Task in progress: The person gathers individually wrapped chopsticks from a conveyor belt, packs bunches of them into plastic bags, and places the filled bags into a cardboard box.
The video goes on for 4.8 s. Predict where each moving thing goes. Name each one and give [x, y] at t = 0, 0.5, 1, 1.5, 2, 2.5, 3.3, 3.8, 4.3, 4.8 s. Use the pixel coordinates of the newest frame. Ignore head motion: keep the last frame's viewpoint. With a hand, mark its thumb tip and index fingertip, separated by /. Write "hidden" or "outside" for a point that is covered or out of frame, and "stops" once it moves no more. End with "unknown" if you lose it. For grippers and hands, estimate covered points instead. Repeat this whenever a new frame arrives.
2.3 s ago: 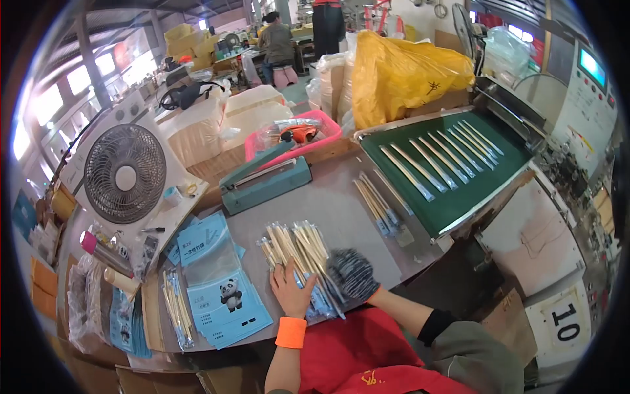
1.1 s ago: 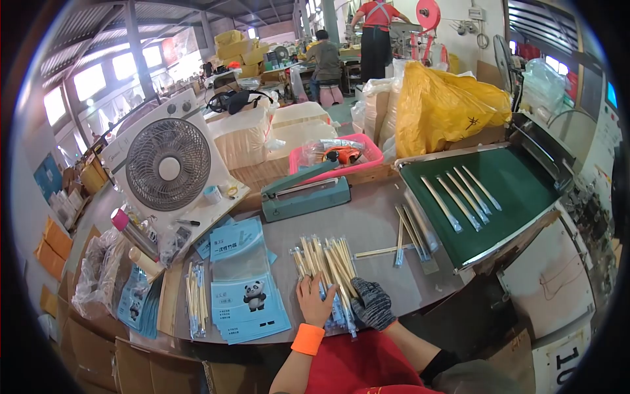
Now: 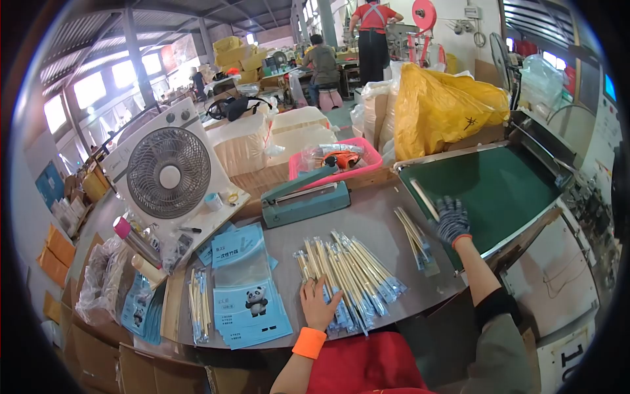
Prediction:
bunch of wrapped chopsticks: [346, 279] [355, 276] [341, 354] [344, 373] [344, 369] [339, 375] [344, 367] [330, 313] [318, 297] [199, 316]
blue panda plastic bag: [246, 286] [246, 286] [246, 286] [246, 286] [260, 291] [291, 297] [331, 322] [325, 309] [321, 289] [206, 328]
blue panda plastic bag: hidden hidden hidden hidden hidden hidden [275, 322] [275, 322] [275, 322] [301, 312]
left hand: [340, 293]/[323, 278] [322, 270]/[314, 265] [343, 350]/[328, 332] [339, 365]/[328, 345] [268, 306]/[267, 305] [317, 334]/[317, 327] [327, 368]/[323, 366] [286, 312]/[297, 316] [315, 309]/[343, 308] [187, 366]/[201, 344]
right hand: [430, 222]/[438, 200] [383, 234]/[393, 229] [347, 353]/[353, 329] [336, 348]/[332, 335] [345, 345]/[340, 337] [324, 343]/[327, 334] [375, 356]/[370, 351] [359, 298]/[359, 296] [332, 291]/[326, 284] [320, 327]/[317, 306]

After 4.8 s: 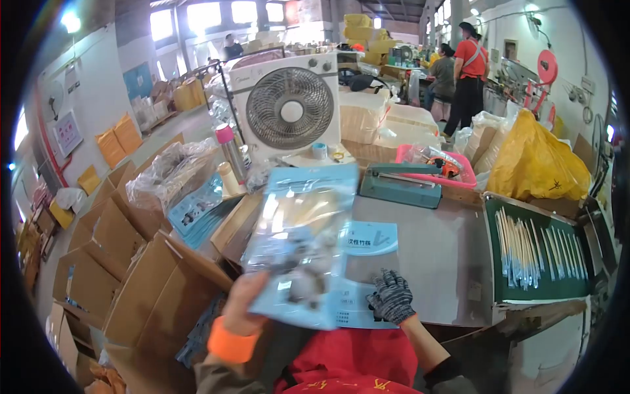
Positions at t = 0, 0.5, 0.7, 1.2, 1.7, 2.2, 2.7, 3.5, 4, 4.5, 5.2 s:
bunch of wrapped chopsticks: [301, 229] [161, 302] [191, 341] [213, 314] hidden hidden hidden hidden hidden hidden hidden
blue panda plastic bag: [300, 241] [161, 303] [187, 330] [212, 312] hidden hidden hidden hidden hidden hidden hidden
bunch of wrapped chopsticks: hidden [466, 262] [466, 262] [466, 262] [466, 262] [468, 264] [461, 251] [427, 274] [420, 277] [428, 280] [425, 276]
blue panda plastic bag: [366, 274] [355, 275] [356, 276] [362, 270] [374, 264] [376, 247] stops
left hand: [261, 268]/[281, 255] [148, 312]/[158, 316] [173, 321]/[181, 327] [204, 314]/[204, 313] [339, 313]/[339, 288] [397, 284]/[403, 263] [461, 259]/[451, 243] [428, 272]/[419, 251] [427, 278]/[422, 257] [427, 275]/[424, 254] [429, 274]/[428, 256]
right hand: [371, 295]/[378, 276] [373, 297]/[372, 279] [373, 296]/[372, 279] [373, 296]/[375, 279] [384, 287]/[389, 273] [473, 299]/[493, 289] [454, 278]/[465, 265] [466, 275]/[476, 268] [436, 288]/[440, 277] [463, 274]/[473, 266] [439, 295]/[444, 282]

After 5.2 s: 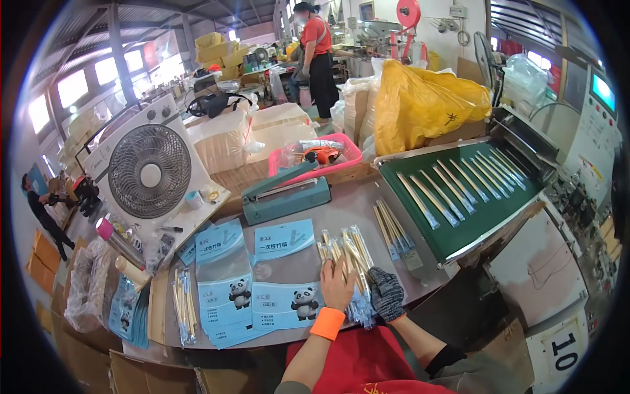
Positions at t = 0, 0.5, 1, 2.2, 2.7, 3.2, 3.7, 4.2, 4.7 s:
bunch of wrapped chopsticks: [352, 273] [350, 273] [357, 268] [374, 259] [369, 261] [354, 299] [350, 358] [355, 367] [354, 370]
blue panda plastic bag: [285, 273] [285, 273] [285, 273] [285, 273] [285, 273] [285, 273] [285, 273] [285, 273] [305, 276]
left hand: [352, 273]/[341, 257] [357, 275]/[344, 258] [359, 269]/[344, 253] [362, 267]/[343, 250] [351, 255]/[331, 246] [349, 286]/[345, 280] [351, 353]/[347, 336] [353, 351]/[335, 339] [316, 313]/[314, 312]
right hand: [375, 287]/[372, 273] [374, 282]/[372, 270] [384, 271]/[386, 258] [467, 190]/[467, 184] [384, 223]/[395, 210] [350, 299]/[352, 284] [352, 343]/[354, 319] [344, 340]/[338, 331] [344, 352]/[339, 346]

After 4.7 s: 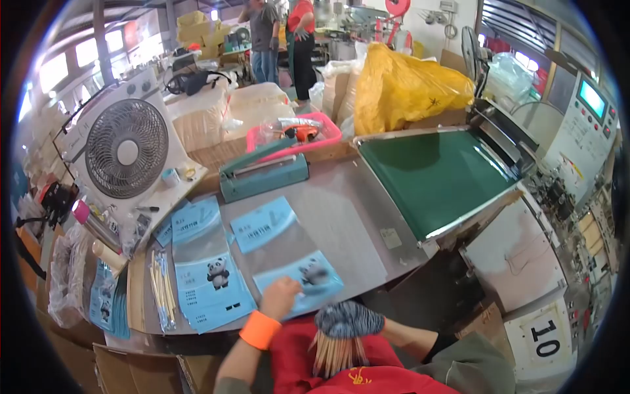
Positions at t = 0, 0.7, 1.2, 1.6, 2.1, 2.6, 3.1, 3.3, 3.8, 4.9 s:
bunch of wrapped chopsticks: [339, 350] [329, 345] [325, 339] [330, 342] [313, 284] [316, 274] [124, 358] outside outside hidden
blue panda plastic bag: [283, 254] [301, 298] [320, 281] [311, 282] [303, 279] [319, 267] [149, 355] [124, 393] outside hidden
blue panda plastic bag: hidden [287, 261] [287, 261] [287, 261] [287, 261] [287, 261] [282, 274] [288, 259] [289, 267] [270, 251]
left hand: [297, 291]/[294, 291] [324, 354]/[330, 344] [309, 351]/[297, 337] [305, 344]/[303, 340] [263, 316]/[278, 298] [285, 299]/[307, 288] outside/[122, 363] outside outside [325, 260]/[325, 242]
right hand: [329, 330]/[322, 325] [355, 353]/[349, 341] [375, 316]/[375, 296] [349, 328]/[346, 317] [341, 269]/[340, 258] [322, 288]/[316, 277] [286, 293]/[277, 280] [294, 281]/[287, 265] [294, 289]/[287, 270] [394, 246]/[410, 227]

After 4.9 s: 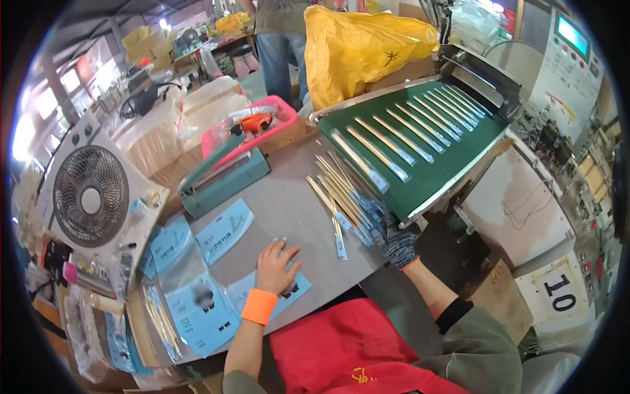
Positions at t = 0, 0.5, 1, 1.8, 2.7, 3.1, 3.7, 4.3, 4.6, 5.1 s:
bunch of wrapped chopsticks: [346, 202] [305, 221] [299, 246] [296, 250] [296, 249] [295, 251] [302, 244] [305, 235] [303, 252] [310, 243]
left hand: [300, 261]/[296, 243] [309, 232]/[287, 222] [272, 252]/[272, 243] [284, 254]/[274, 245] [282, 253]/[275, 243] [281, 252]/[274, 243] [301, 251]/[277, 237] [296, 248]/[270, 236] [291, 255]/[271, 242] [297, 249]/[273, 237]
right hand: [374, 230]/[389, 205] [321, 259]/[321, 239] [334, 222]/[338, 205] [319, 270]/[315, 254] [320, 270]/[315, 255] [320, 271]/[315, 255] [333, 254]/[326, 240] [327, 250]/[326, 232] [336, 249]/[330, 230] [424, 126]/[433, 124]

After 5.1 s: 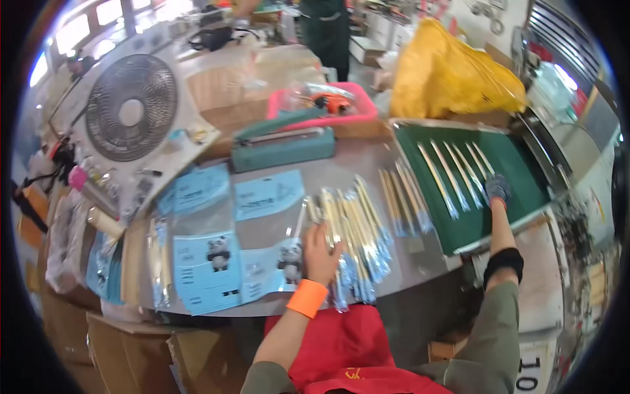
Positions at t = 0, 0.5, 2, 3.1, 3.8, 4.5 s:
blue panda plastic bag: [271, 232] [271, 232] [271, 232] [307, 277] [321, 283] [293, 240]
bunch of wrapped chopsticks: [351, 241] [359, 235] [332, 351] [329, 328] [323, 343] [277, 256]
left hand: [341, 243]/[322, 222] [342, 232]/[317, 217] [321, 333]/[314, 313] [320, 352]/[323, 346] [298, 342]/[295, 339] [262, 293]/[251, 284]
right hand: [486, 173]/[493, 175] [395, 190]/[403, 181] [330, 322]/[328, 313] [323, 338]/[324, 321] [340, 343]/[338, 327] [346, 282]/[345, 283]

